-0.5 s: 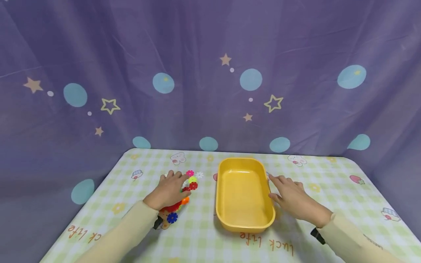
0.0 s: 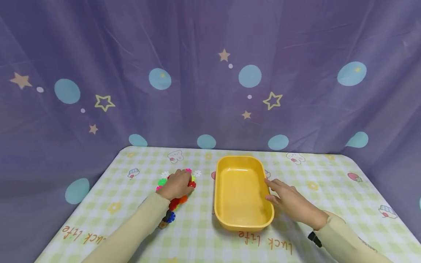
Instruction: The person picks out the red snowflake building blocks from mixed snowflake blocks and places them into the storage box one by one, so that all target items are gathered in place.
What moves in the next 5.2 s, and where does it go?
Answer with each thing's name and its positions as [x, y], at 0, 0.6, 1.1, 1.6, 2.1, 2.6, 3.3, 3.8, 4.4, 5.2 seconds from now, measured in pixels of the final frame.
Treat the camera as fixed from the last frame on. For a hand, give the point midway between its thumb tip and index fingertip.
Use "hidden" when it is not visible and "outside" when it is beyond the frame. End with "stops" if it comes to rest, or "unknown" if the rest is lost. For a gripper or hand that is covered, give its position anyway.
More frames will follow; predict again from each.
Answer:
red snowflake block: [193, 185] [195, 184] [242, 203] [250, 211] [252, 214] stops
red snowflake block: hidden hidden [184, 189] [184, 189] [184, 189] [184, 189] [187, 193] [191, 197] [191, 198] [242, 197]
left hand: [186, 187] [194, 186] [239, 207] [247, 215] [217, 188] [179, 191] [183, 195] [186, 199] [187, 200] [239, 200]

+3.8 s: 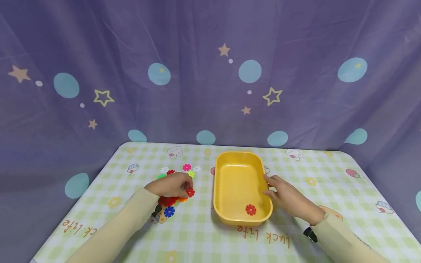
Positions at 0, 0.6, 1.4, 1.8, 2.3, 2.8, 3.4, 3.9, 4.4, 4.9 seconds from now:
red snowflake block: [190, 192] [191, 193] [241, 193] [248, 196] stops
red snowflake block: hidden hidden hidden hidden hidden [173, 196] [174, 196] [177, 192] [186, 184] [234, 181]
left hand: [186, 194] [187, 195] [238, 195] [243, 199] [219, 183] [163, 192] [170, 200] [169, 199] [185, 188] [231, 183]

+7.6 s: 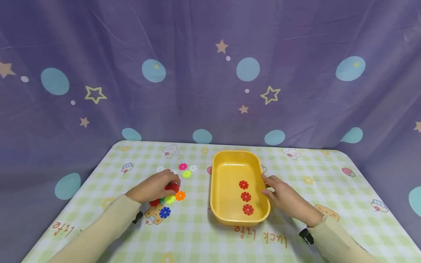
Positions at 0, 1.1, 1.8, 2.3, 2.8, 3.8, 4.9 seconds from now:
red snowflake block: [174, 187] [218, 174] [242, 173] stops
red snowflake block: hidden hidden hidden hidden hidden [158, 189] [196, 167]
left hand: [174, 191] [215, 177] [237, 176] [236, 177] [225, 164] [153, 191] [192, 169]

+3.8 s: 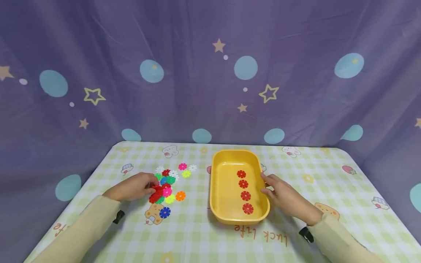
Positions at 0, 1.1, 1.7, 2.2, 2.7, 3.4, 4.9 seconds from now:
red snowflake block: [157, 189] [195, 167] [238, 163] [239, 165] [241, 167] stops
red snowflake block: [157, 195] [157, 195] [157, 195] [157, 195] [157, 195] [157, 195] [220, 193]
left hand: [153, 191] [191, 168] [234, 164] [235, 161] [233, 166] [196, 164] [216, 196]

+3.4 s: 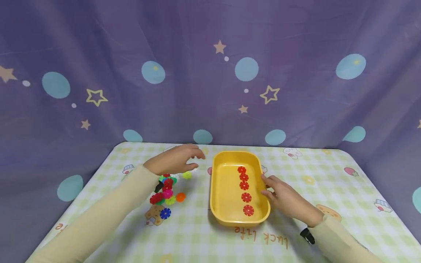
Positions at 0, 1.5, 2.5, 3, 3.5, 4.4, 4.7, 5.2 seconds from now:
red snowflake block: [159, 197] [221, 193] [228, 207] stops
red snowflake block: hidden hidden hidden [157, 195] [157, 196] [216, 185] [227, 189] [228, 194]
left hand: [197, 165] [218, 197] [213, 191] [159, 197] [153, 199] [212, 188] [223, 192] [222, 195]

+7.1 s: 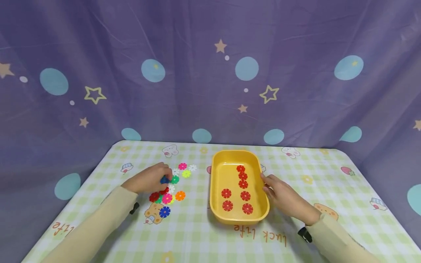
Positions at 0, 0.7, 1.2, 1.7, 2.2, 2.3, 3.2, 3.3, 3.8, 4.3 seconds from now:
red snowflake block: [164, 191] [164, 190] [162, 192] [181, 182] [229, 177] [227, 178] [226, 183] stops
red snowflake block: [154, 197] [154, 197] [154, 197] [154, 197] [154, 197] [154, 197] [154, 197] [154, 197] [152, 196] [173, 176]
left hand: [165, 185] [160, 192] [161, 195] [178, 186] [225, 177] [225, 178] [180, 175] [164, 183] [149, 199] [173, 181]

